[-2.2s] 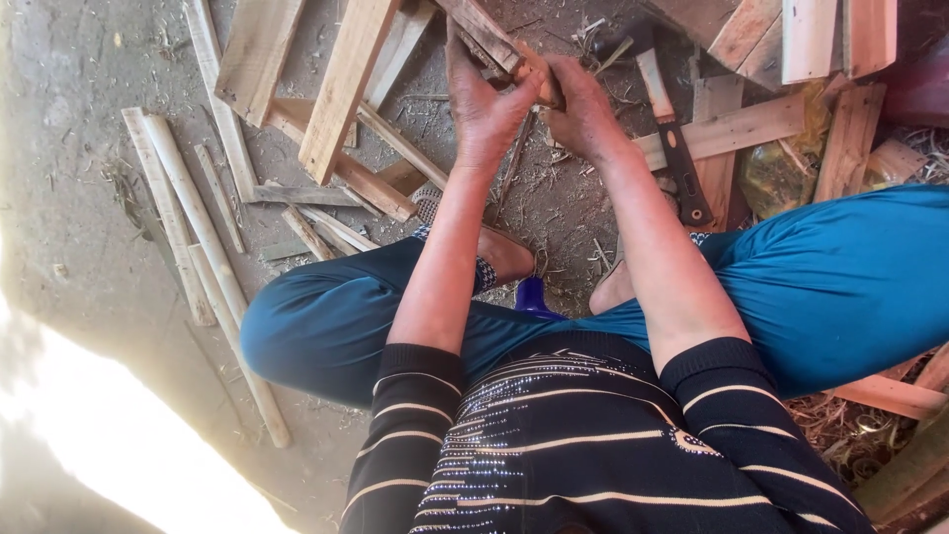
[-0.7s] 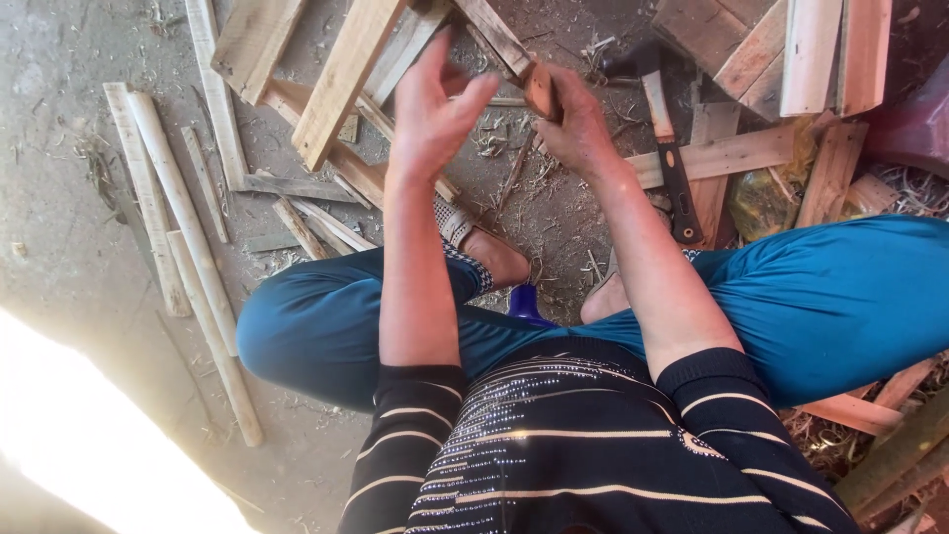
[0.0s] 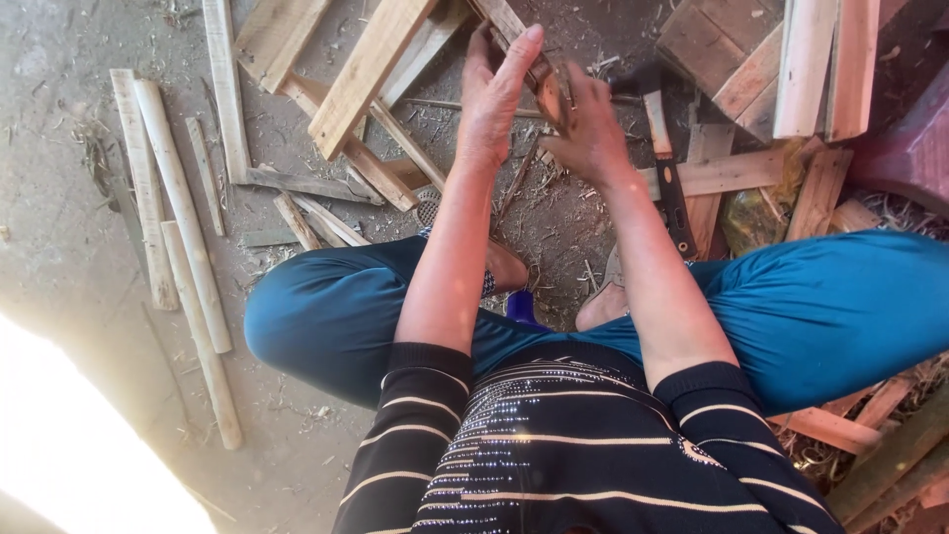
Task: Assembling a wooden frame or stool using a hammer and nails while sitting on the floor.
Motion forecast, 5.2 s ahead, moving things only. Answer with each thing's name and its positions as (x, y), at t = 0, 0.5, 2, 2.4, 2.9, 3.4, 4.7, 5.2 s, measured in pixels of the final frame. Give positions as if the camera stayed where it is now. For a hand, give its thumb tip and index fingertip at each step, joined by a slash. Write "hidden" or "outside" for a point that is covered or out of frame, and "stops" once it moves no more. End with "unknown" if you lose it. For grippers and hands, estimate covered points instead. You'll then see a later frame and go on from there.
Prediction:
claw hammer with black grip: (663, 154) (661, 145) (540, 38) (529, 34) (522, 48) (509, 48) outside (494, 15)
partly built wooden stool frame: (408, 74) (397, 67) (407, 54) stops
left hand: (536, 43)/(497, 15) (523, 26)/(484, 17) outside outside outside outside outside outside
right hand: (547, 150)/(571, 66) (649, 171)/(682, 152) (570, 79)/(559, 1) (556, 79)/outside (556, 89)/(527, 8) (543, 89)/(515, 14) (565, 61)/outside (539, 68)/outside

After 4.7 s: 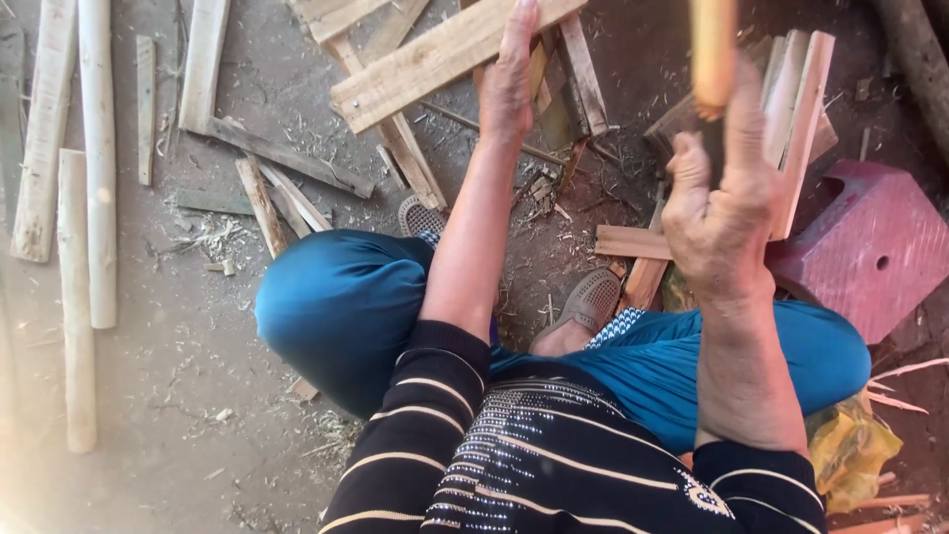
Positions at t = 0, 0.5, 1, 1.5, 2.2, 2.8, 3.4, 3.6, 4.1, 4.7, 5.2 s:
claw hammer with black grip: (712, 86) (679, 91) (657, 101) (684, 134) (620, 159) (604, 183) (583, 192) (579, 193) (578, 198) (566, 211) (566, 211)
left hand: (525, 23)/(523, 7) (521, 27)/(523, 5) (519, 25)/(528, 5) (528, 39)/(526, 17) (334, 66)/(329, 66) (348, 80)/(336, 62) (350, 77)/(349, 72) (359, 80)/(358, 78) (384, 82)/(327, 54) (352, 69)/(356, 65) (325, 58)/(351, 65)
right hand: (688, 142)/(736, 74) (675, 141)/(721, 77) (651, 154)/(682, 82) (654, 171)/(667, 144) (600, 174)/(603, 170) (583, 197)/(589, 200) (558, 225)/(579, 207) (553, 227)/(577, 209) (560, 219)/(585, 203) (578, 161)/(602, 116) (576, 157)/(588, 117)

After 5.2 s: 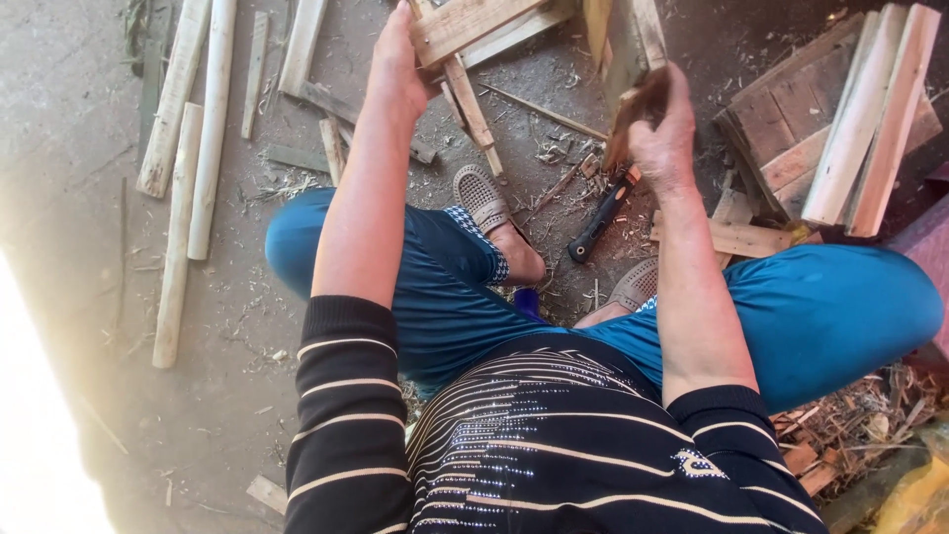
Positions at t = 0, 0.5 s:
right hand: (631, 110)/(647, 67) (573, 52)/(582, 2)

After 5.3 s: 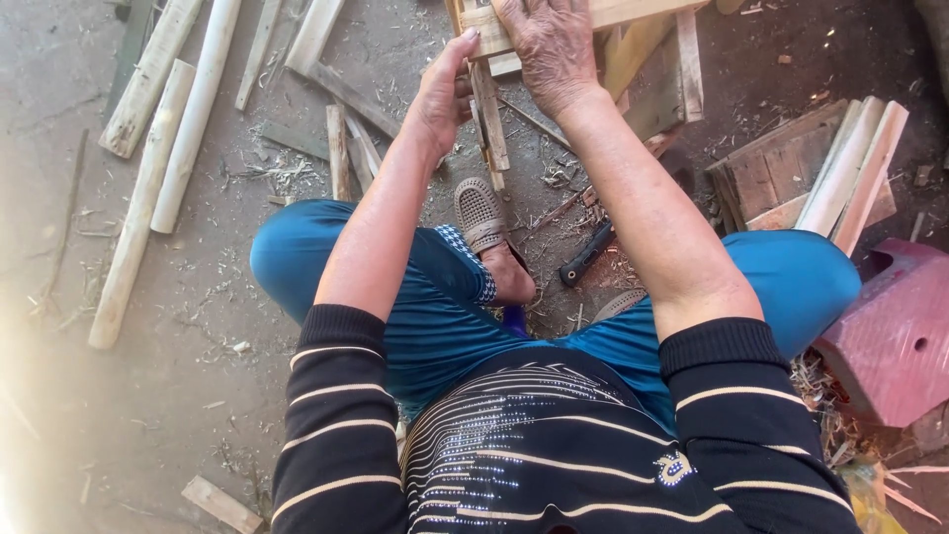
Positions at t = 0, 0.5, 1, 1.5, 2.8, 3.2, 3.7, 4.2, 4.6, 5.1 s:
claw hammer with black grip: (599, 240) (599, 240) (599, 240) (599, 240) (599, 240) (599, 240) (629, 212) (632, 212) (668, 202) (719, 199)
partly built wooden stool frame: (596, 37) (579, 35) (579, 39) (579, 58) (571, 77) (562, 75) (561, 88) (560, 60) (564, 67) (563, 77)
left hand: (469, 35)/(487, 61) (464, 39)/(476, 50) (467, 45)/(476, 54) (471, 56)/(479, 60) (480, 55)/(486, 56) (475, 52)/(487, 62) (478, 53)/(485, 54) (466, 42)/(472, 45) stops
right hand: (521, 21)/outside (521, 32)/outside (508, 46)/(492, 6) unknown

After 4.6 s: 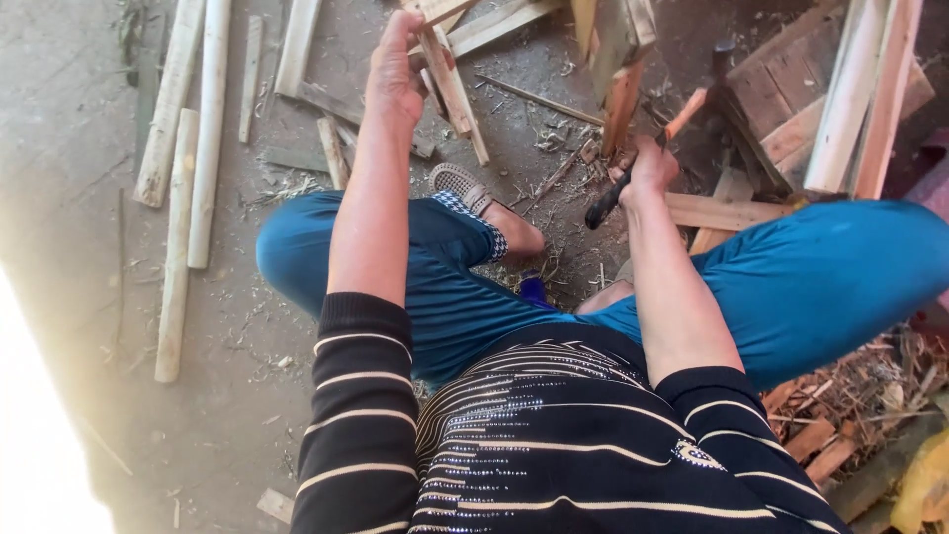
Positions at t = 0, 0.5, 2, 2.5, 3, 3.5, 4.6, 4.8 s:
claw hammer with black grip: (663, 139) (684, 105) (716, 166) (673, 198) (673, 198) (673, 198) hidden hidden
partly built wooden stool frame: (516, 21) (517, 31) (513, 55) (514, 20) (505, 3) (490, 9) (507, 8) outside
short flat wooden slat: (727, 214) (727, 214) (727, 214) (727, 214) (727, 214) (761, 211) (598, 165) (518, 131)
right hand: (637, 137)/(640, 144) (650, 114)/(651, 108) (701, 198)/(718, 189) (671, 182)/(687, 157) (835, 167)/(860, 146) (701, 243)/(728, 202) (614, 211)/(608, 136) (526, 130)/(526, 100)

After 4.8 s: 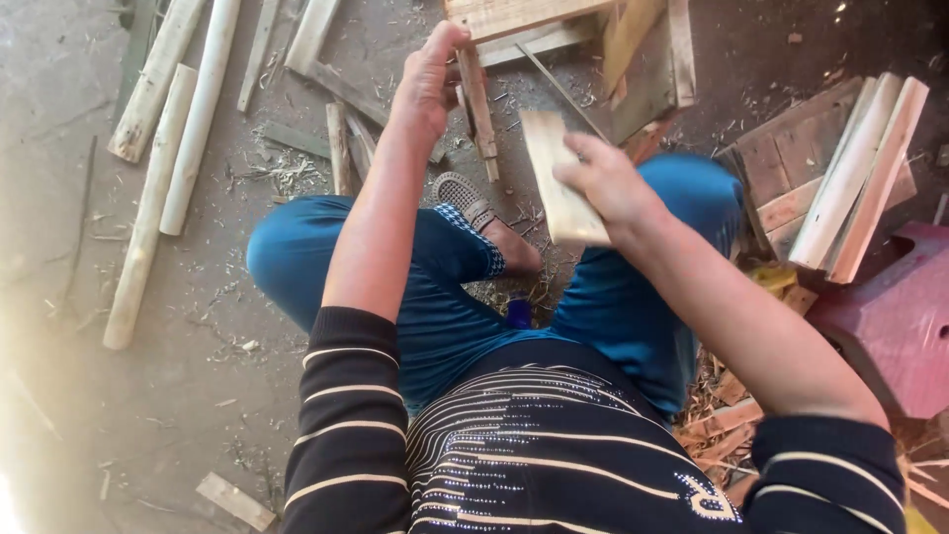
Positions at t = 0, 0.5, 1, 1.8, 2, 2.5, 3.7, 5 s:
partly built wooden stool frame: (564, 30) (562, 23) (565, 24) (570, 33) (565, 32) (567, 38) (562, 40) (560, 56)
short flat wooden slat: (564, 178) (515, 97) (503, 82) (500, 72) (497, 72) (492, 70) (485, 67) (535, 67)
right hand: (558, 167)/(560, 134) (523, 85)/(508, 83) (509, 89)/(504, 61) (511, 79)/(503, 85) (506, 79)/(500, 86) (500, 77)/(492, 81) (498, 54)/(477, 60) (585, 119)/(595, 82)

